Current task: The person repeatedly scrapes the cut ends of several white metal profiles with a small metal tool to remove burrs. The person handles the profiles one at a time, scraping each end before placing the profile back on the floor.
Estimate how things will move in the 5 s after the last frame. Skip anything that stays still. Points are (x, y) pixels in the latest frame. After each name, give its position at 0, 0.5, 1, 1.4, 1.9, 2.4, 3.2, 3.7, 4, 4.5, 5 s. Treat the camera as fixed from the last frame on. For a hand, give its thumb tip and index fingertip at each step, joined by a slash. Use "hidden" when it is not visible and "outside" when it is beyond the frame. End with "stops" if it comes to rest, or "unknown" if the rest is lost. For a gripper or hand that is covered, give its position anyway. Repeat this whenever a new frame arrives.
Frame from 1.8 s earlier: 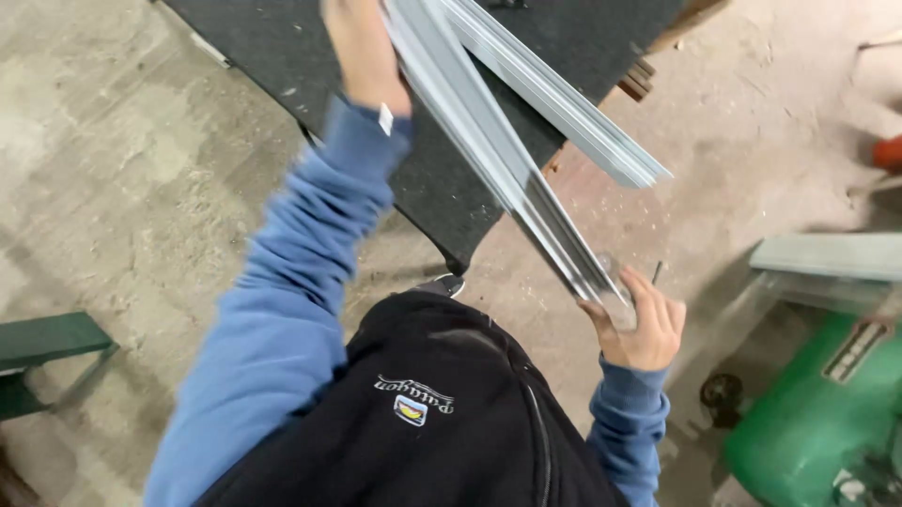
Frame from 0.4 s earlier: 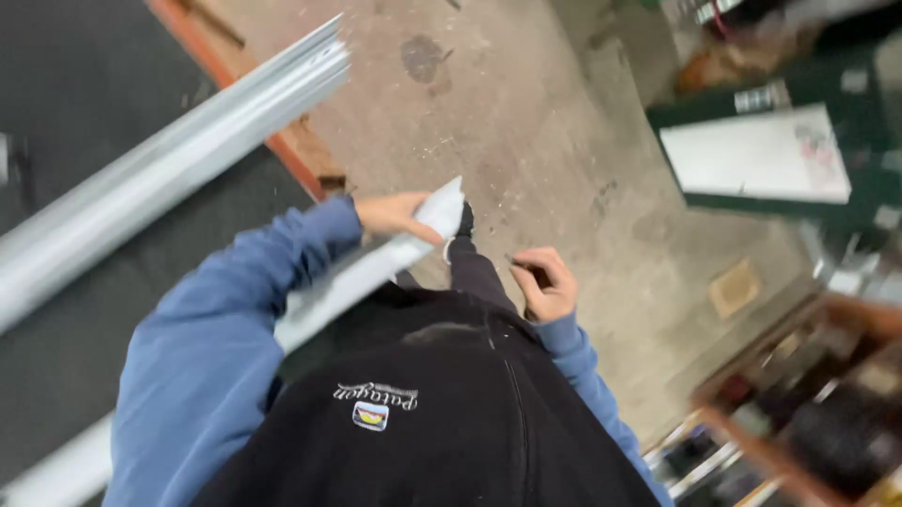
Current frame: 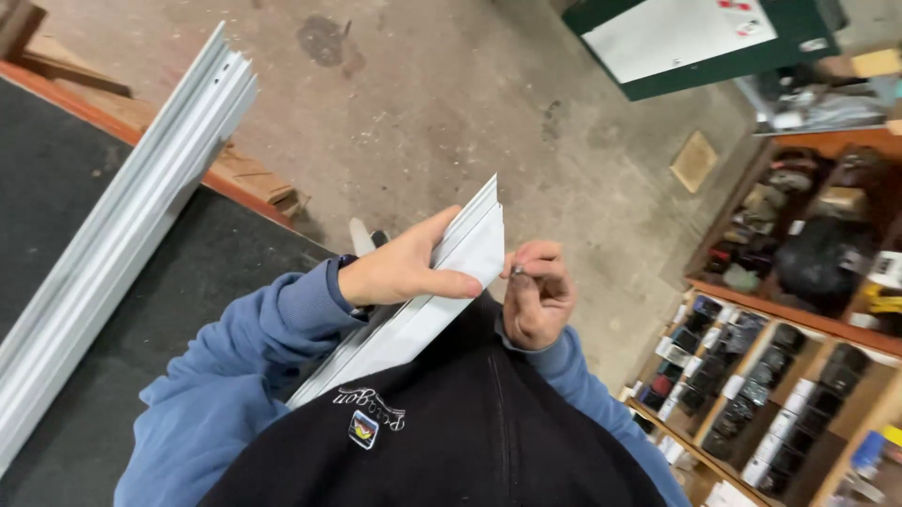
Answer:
white metal profile: (406, 324) (382, 325) (373, 330) (376, 325) (372, 329) (381, 342) (454, 276) (455, 271) (454, 269) (456, 269) (392, 343)
small metal scraping tool: (516, 270) (506, 266) (495, 262) (485, 220) (501, 231) (515, 241) (521, 259) (511, 261) (512, 258) (513, 254) (527, 243)
left hand: (473, 288)/(489, 228) (456, 284)/(478, 232) (450, 282)/(471, 228) (452, 285)/(464, 233) (451, 291)/(460, 235) (463, 309)/(434, 248) (459, 311)/(435, 262) (460, 306)/(436, 257) (459, 305)/(436, 257) (460, 305)/(439, 258) (457, 320)/(438, 266)
right hand: (516, 270)/(524, 266) (504, 256)/(507, 256) (500, 246)/(502, 249) (499, 240)/(502, 241) (499, 229)/(499, 229) (530, 245)/(524, 235) (534, 253)/(529, 248) (517, 256)/(511, 254) (513, 255)/(507, 250) (518, 254)/(518, 246) (532, 235)/(546, 234)

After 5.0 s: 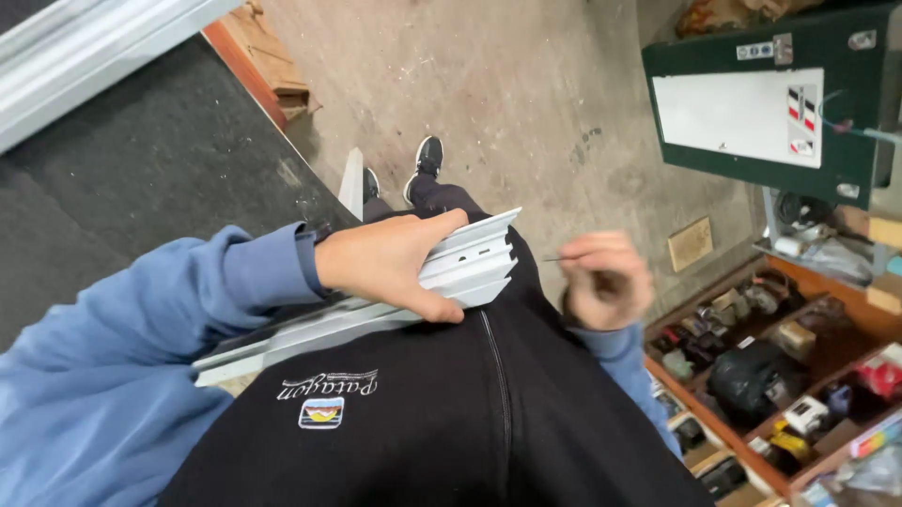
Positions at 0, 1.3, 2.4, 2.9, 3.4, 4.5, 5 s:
white metal profile: (374, 315) (338, 311) (444, 262) (447, 261) (447, 262) (461, 254) (458, 256)
small metal scraping tool: (555, 259) (494, 242) (511, 265) (501, 265) (527, 263) (515, 259) (514, 258)
left hand: (454, 316)/(453, 250) (436, 308)/(454, 246) (446, 307)/(437, 239) (443, 306)/(435, 243) (437, 305)/(427, 244) (449, 295)/(437, 240) (447, 297)/(436, 241)
right hand: (562, 252)/(580, 258) (502, 252)/(517, 297) (533, 254)/(569, 256) (530, 255)/(581, 253) (549, 269)/(594, 268) (527, 263)/(549, 265) (528, 257)/(558, 260)

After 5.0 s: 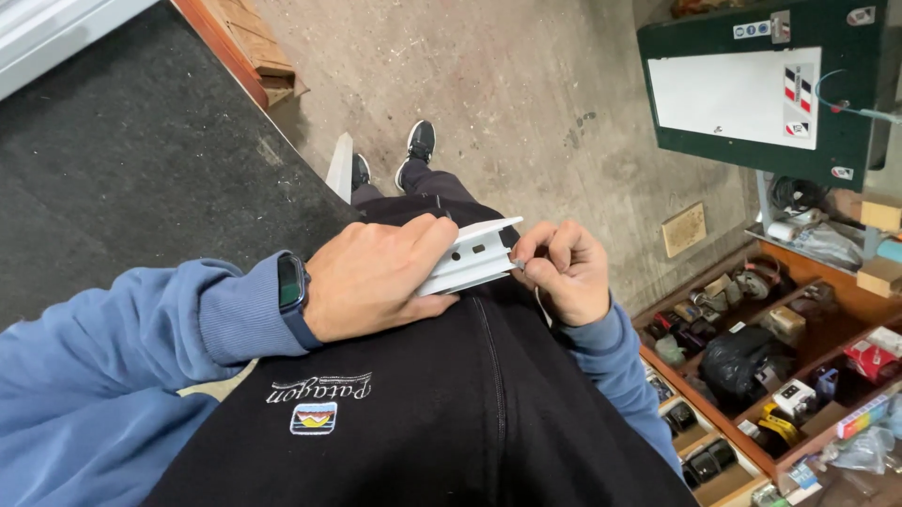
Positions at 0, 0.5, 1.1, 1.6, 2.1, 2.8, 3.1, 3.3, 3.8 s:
white metal profile: (462, 262) (462, 267) (453, 272) (452, 269) (454, 271) (477, 249) (461, 259) stops
small metal scraping tool: (517, 263) (517, 270) (516, 265) (507, 259) (524, 257) (540, 247) (545, 244) (513, 247) (507, 244)
right hand: (532, 263)/(562, 265) (535, 262)/(581, 250) (528, 264)/(574, 274) (520, 268)/(567, 277) (543, 258)/(586, 289) (587, 225)/(596, 258) (566, 245)/(592, 271) (528, 248)/(560, 267) (521, 247)/(559, 270)

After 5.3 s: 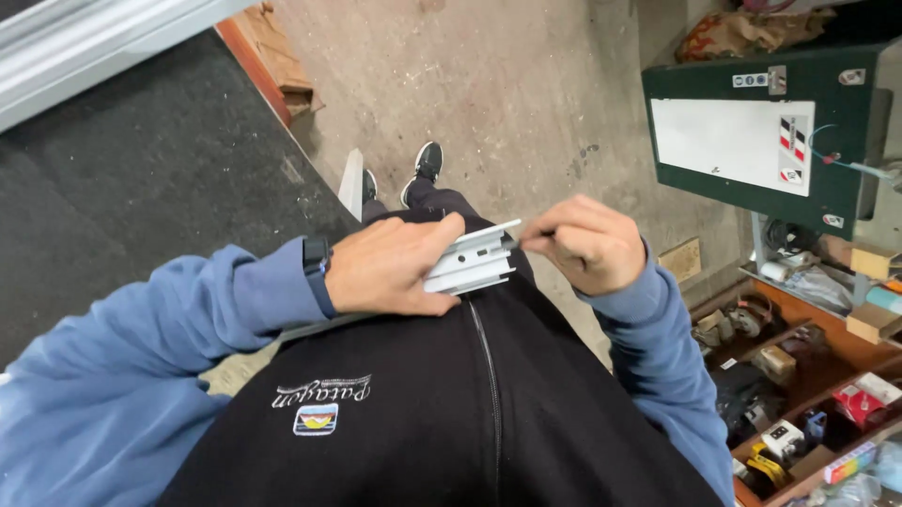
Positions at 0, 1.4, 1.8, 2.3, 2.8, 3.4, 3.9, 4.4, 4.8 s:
white metal profile: (458, 265) (366, 318) (370, 318) (384, 322) (386, 320) (373, 315) (171, 332) (253, 284) (250, 269)
small metal scraping tool: (510, 245) hidden hidden (524, 247) (530, 246) (533, 234) (559, 218) (542, 237) (490, 222)
left hand: (451, 305)/(445, 247) (455, 319)/(459, 251) (452, 322)/(469, 251) (457, 326)/(486, 264) (463, 323)/(502, 254) (459, 315)/(489, 258) (454, 293)/(471, 221) (428, 244)/(429, 210) (432, 244)/(431, 212)
right hand: (526, 245)/(565, 255) (507, 235)/(514, 226) (538, 235)/(522, 224) (535, 262)/(542, 245) (543, 267)/(547, 252) (560, 248)/(561, 237) (567, 217)/(562, 209) (550, 234)/(549, 228) (522, 217)/(517, 213)

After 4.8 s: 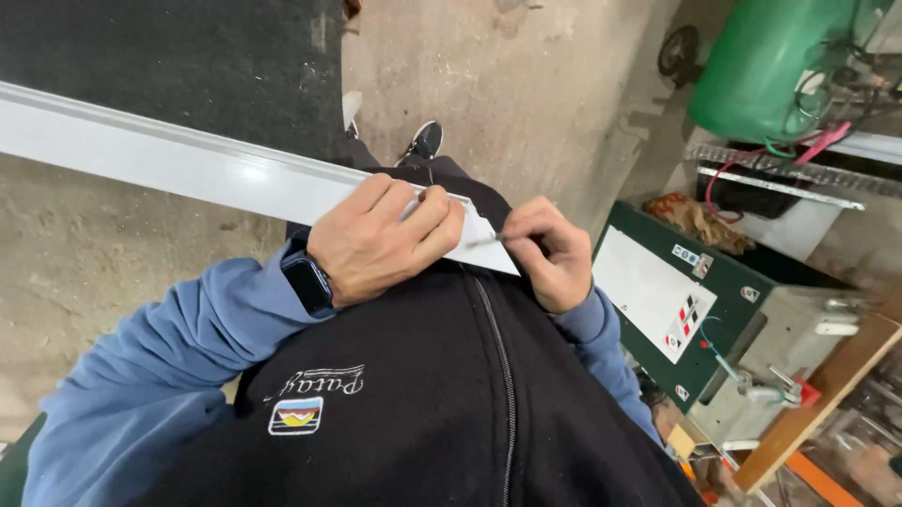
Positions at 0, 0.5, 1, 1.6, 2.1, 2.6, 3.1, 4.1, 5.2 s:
white metal profile: (233, 172) (218, 153) (207, 161) (217, 174) (218, 170) (215, 169) (214, 164) (237, 170) (241, 204)
small metal scraping tool: (486, 241) (502, 255) (518, 269) hidden hidden (497, 215) (500, 250) (520, 226) (510, 260)
left hand: (437, 238)/(454, 207) (430, 229)/(445, 204) (428, 229)/(439, 206) (435, 231)/(439, 212) (430, 237)/(435, 219) (431, 237)/(434, 216) (432, 235)/(438, 214) (429, 235)/(436, 213) (429, 244)/(434, 224)
right hand: (518, 251)/(516, 244) (517, 256)/(517, 254) (535, 267)/(535, 262) (527, 253)/(524, 246) (517, 249)/(510, 239) (494, 243)/(502, 201) (520, 248)/(516, 237) (500, 277)/(514, 245) (515, 271)/(524, 266)

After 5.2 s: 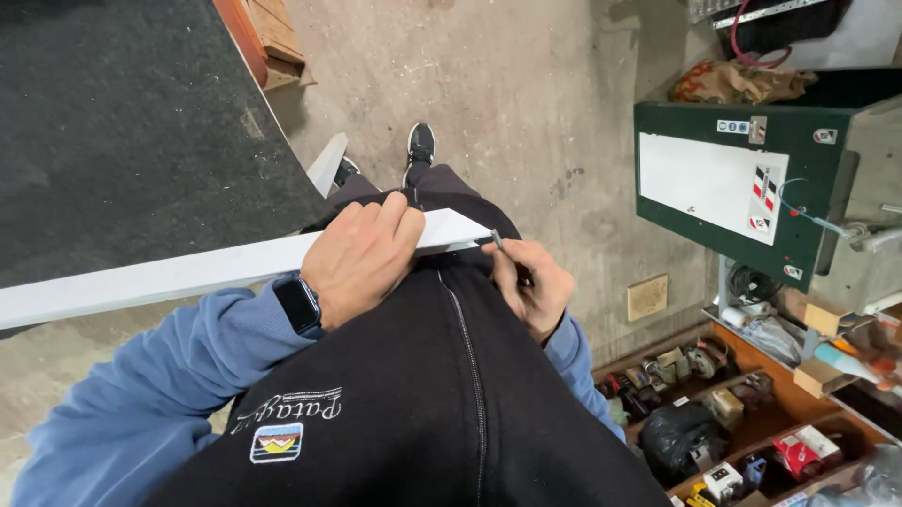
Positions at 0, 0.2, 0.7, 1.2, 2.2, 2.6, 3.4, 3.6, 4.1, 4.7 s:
white metal profile: (225, 268) (225, 266) (214, 271) (209, 275) (206, 275) (205, 270) (211, 262) stops
small metal scraping tool: (496, 238) (510, 225) (494, 234) (492, 232) (522, 241) (515, 238) (498, 231) (500, 227) (499, 234) (502, 243)
left hand: (409, 248)/(406, 229) (411, 254)/(406, 233) (408, 278)/(407, 228) (411, 282)/(410, 225) (412, 279)/(411, 222) stops
right hand: (505, 248)/(510, 241) (512, 236)/(518, 226) (492, 233)/(505, 227) (491, 224)/(505, 221) (499, 225)/(496, 228) (489, 233)/(501, 230) (506, 237)/(503, 229) (507, 236)/(504, 230) (508, 236)/(503, 228) (517, 245)/(512, 235)

